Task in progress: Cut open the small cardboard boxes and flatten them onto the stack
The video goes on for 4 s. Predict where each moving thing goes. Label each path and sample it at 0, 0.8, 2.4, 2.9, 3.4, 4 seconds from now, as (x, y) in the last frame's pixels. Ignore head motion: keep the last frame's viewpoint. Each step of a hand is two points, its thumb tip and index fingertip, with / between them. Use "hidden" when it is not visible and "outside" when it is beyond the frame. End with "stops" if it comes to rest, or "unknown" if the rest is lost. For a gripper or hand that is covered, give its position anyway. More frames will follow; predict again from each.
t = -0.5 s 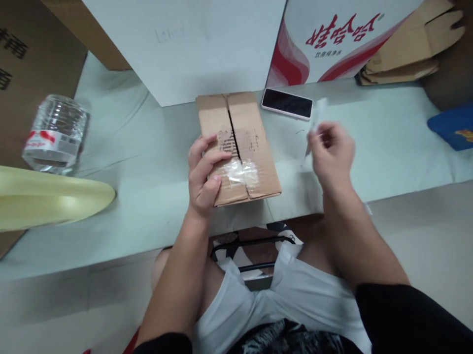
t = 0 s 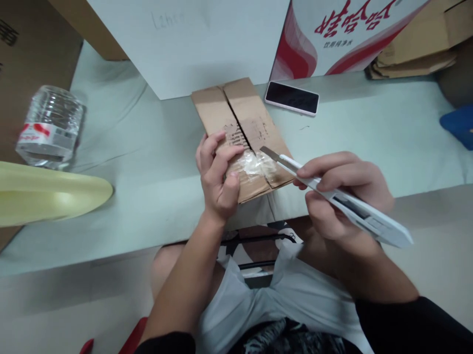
white utility knife: (336, 199) (332, 205) (348, 219) (364, 228) (395, 201) (278, 162)
small brown cardboard box: (244, 140) (246, 140) (248, 139) (249, 137) (241, 133) (203, 127)
left hand: (237, 174)/(243, 152) (238, 174)/(246, 153) (237, 174)/(245, 152) (244, 180)/(243, 147) (254, 201)/(222, 140) (130, 141)/(146, 139)
right hand: (299, 193)/(311, 198) (306, 197)/(310, 209) (315, 211)/(321, 223) (329, 212)/(332, 230) (377, 188)/(367, 194) (281, 162)/(276, 147)

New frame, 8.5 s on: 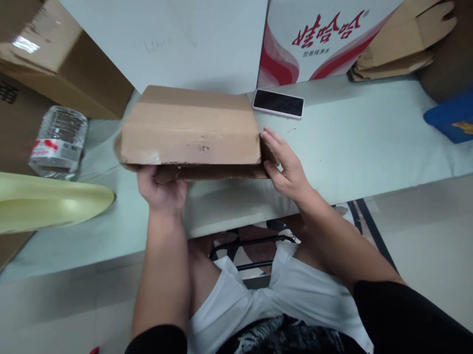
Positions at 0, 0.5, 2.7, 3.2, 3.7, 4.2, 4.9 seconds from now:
small brown cardboard box: (194, 133) (177, 132) (394, 31) stops
small brown cardboard box: (67, 61) (67, 61) (67, 61) (67, 61) (66, 61) (72, 54) (155, 143)
left hand: (155, 158)/(162, 151) (121, 166)/(130, 133) (175, 150)/(181, 151) (133, 168)/(129, 171) (109, 172)/(113, 173) (94, 181)/(98, 180) (44, 198)/(53, 198)
right hand: (265, 162)/(253, 134) (237, 191)/(225, 173) (353, 79)/(354, 81) (149, 123)/(146, 123) (34, 96)/(39, 94) (56, 104)/(66, 106) (150, 158)/(163, 159)

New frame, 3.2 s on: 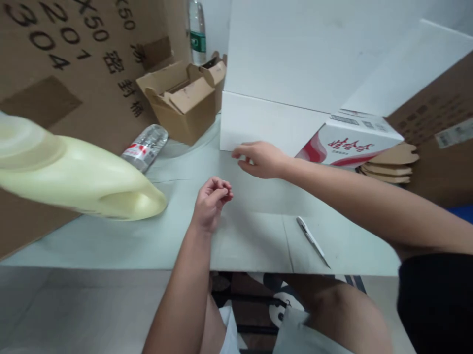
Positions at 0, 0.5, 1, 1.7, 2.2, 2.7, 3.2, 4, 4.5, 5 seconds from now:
small brown cardboard box: (181, 103) (185, 104) (194, 104) (228, 174) (256, 206) (246, 214) (251, 204) (234, 212) (255, 204) (279, 196)
left hand: (231, 192)/(218, 191) (217, 189)/(210, 189) (209, 193)/(203, 192) (175, 195)/(175, 196) (227, 193)/(221, 189) (206, 201)/(212, 203) (229, 200)/(215, 183) (215, 189)/(220, 187) unknown
right hand: (241, 163)/(232, 160) (169, 121)/(168, 119) (181, 131)/(181, 132) (267, 194)/(261, 194) (313, 246)/(313, 239) (318, 246)/(314, 213) (304, 233)/(330, 212) (293, 221)/(277, 212) (314, 240)/(313, 210) (312, 227)/(296, 215)

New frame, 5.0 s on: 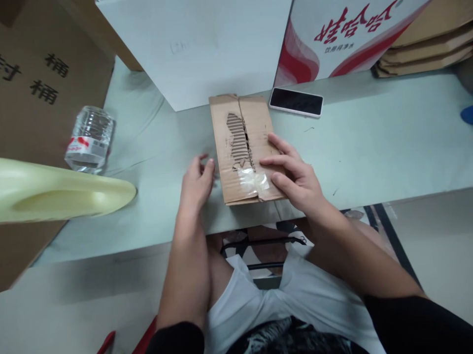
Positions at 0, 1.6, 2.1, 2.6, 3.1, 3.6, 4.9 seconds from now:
white utility knife: hidden hidden (311, 198) (325, 212) (342, 224) (354, 239) (372, 192)
small brown cardboard box: (245, 148) (250, 147) (244, 147) (246, 147) (254, 148) (258, 150) (258, 144)

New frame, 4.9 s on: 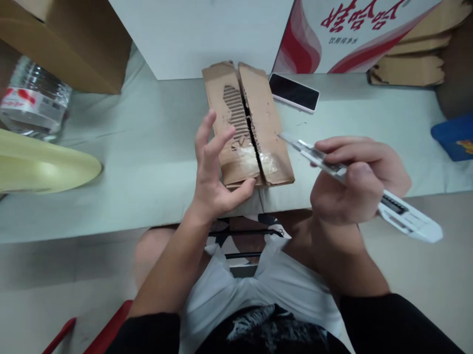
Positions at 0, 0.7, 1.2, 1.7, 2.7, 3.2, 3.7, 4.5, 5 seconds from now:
white utility knife: (362, 187) (290, 157) stops
small brown cardboard box: (248, 126) (211, 115) (229, 197) (241, 190) (217, 158) (211, 157) (218, 150) (213, 140) (205, 147)
left hand: (254, 198)/(232, 132) (141, 133)/(160, 130) unknown
right hand: (345, 162)/(328, 170) (283, 142)/(283, 129) (328, 183)/(283, 155) (311, 149)/(292, 133) (285, 147)/(277, 134) (264, 167)/(265, 130) (305, 134)/(305, 128) (240, 184)/(243, 188) (296, 135)/(303, 118)

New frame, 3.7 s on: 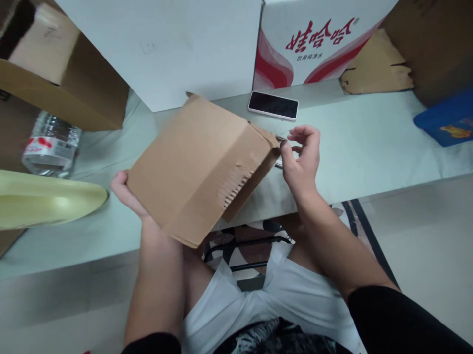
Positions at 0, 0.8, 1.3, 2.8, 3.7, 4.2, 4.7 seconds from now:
small brown cardboard box: (203, 169) (198, 161) (192, 169) (359, 67) stops
small brown cardboard box: (63, 67) (63, 67) (63, 67) (63, 67) outside outside (86, 204)
left hand: (121, 168)/(139, 177) (124, 179)/(148, 168) (97, 178)/(118, 180) (143, 156)/(169, 143) (68, 196)/(79, 199) (41, 218)/(9, 230) (121, 171)/(128, 167)
right hand: (283, 144)/(284, 138) (229, 197)/(234, 200) (276, 145)/(280, 129) (389, 70)/(400, 70) (49, 109)/(47, 105) (84, 140)/(108, 140) (241, 257)/(239, 252)

